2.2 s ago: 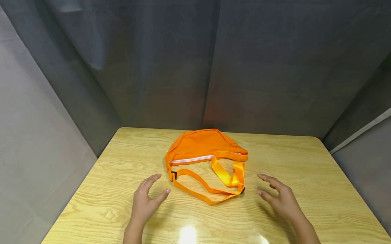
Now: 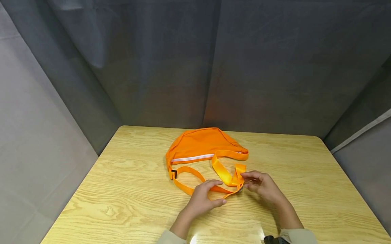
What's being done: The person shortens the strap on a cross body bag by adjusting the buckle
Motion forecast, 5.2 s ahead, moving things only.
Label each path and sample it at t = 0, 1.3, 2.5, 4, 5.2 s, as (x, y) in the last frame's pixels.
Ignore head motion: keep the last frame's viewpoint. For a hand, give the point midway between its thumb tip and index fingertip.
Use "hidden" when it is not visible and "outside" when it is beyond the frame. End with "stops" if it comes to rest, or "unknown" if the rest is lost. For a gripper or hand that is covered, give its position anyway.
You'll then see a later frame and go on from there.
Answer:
left hand: (229, 189) (221, 191) stops
right hand: (247, 179) (244, 186) (239, 187) (236, 184) (228, 185)

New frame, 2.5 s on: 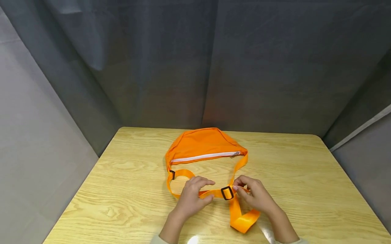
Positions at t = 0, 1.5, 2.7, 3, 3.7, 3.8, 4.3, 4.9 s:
right hand: (238, 186) (235, 183) (227, 184) (227, 186) (224, 185) (224, 183) (226, 184) (222, 184)

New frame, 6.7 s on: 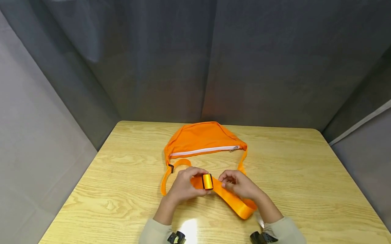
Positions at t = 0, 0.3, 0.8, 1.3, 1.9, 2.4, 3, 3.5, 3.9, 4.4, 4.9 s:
left hand: (215, 182) (216, 182) (217, 182) (215, 182) (213, 181) (209, 182) (201, 181) (191, 180) (203, 179) stops
right hand: (225, 182) (225, 179) (222, 178) (223, 181) (216, 181) stops

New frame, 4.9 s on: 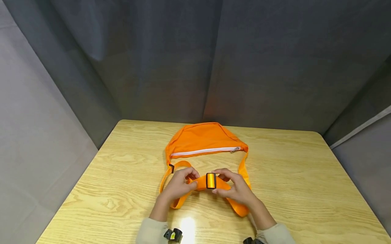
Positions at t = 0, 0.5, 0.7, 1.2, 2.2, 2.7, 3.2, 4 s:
left hand: (204, 179) (203, 176) (201, 177) (215, 180) stops
right hand: (218, 180) (218, 181) (218, 181) (219, 179) (228, 179) stops

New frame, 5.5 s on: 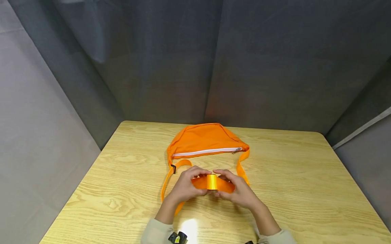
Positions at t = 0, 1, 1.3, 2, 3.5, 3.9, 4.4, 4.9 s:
left hand: (216, 181) (204, 183) (203, 184) (193, 180) (201, 175) (208, 176) (207, 171) (210, 169)
right hand: (220, 181) (219, 182) (220, 182) (225, 181) (227, 179) (224, 179) (226, 179) (228, 174)

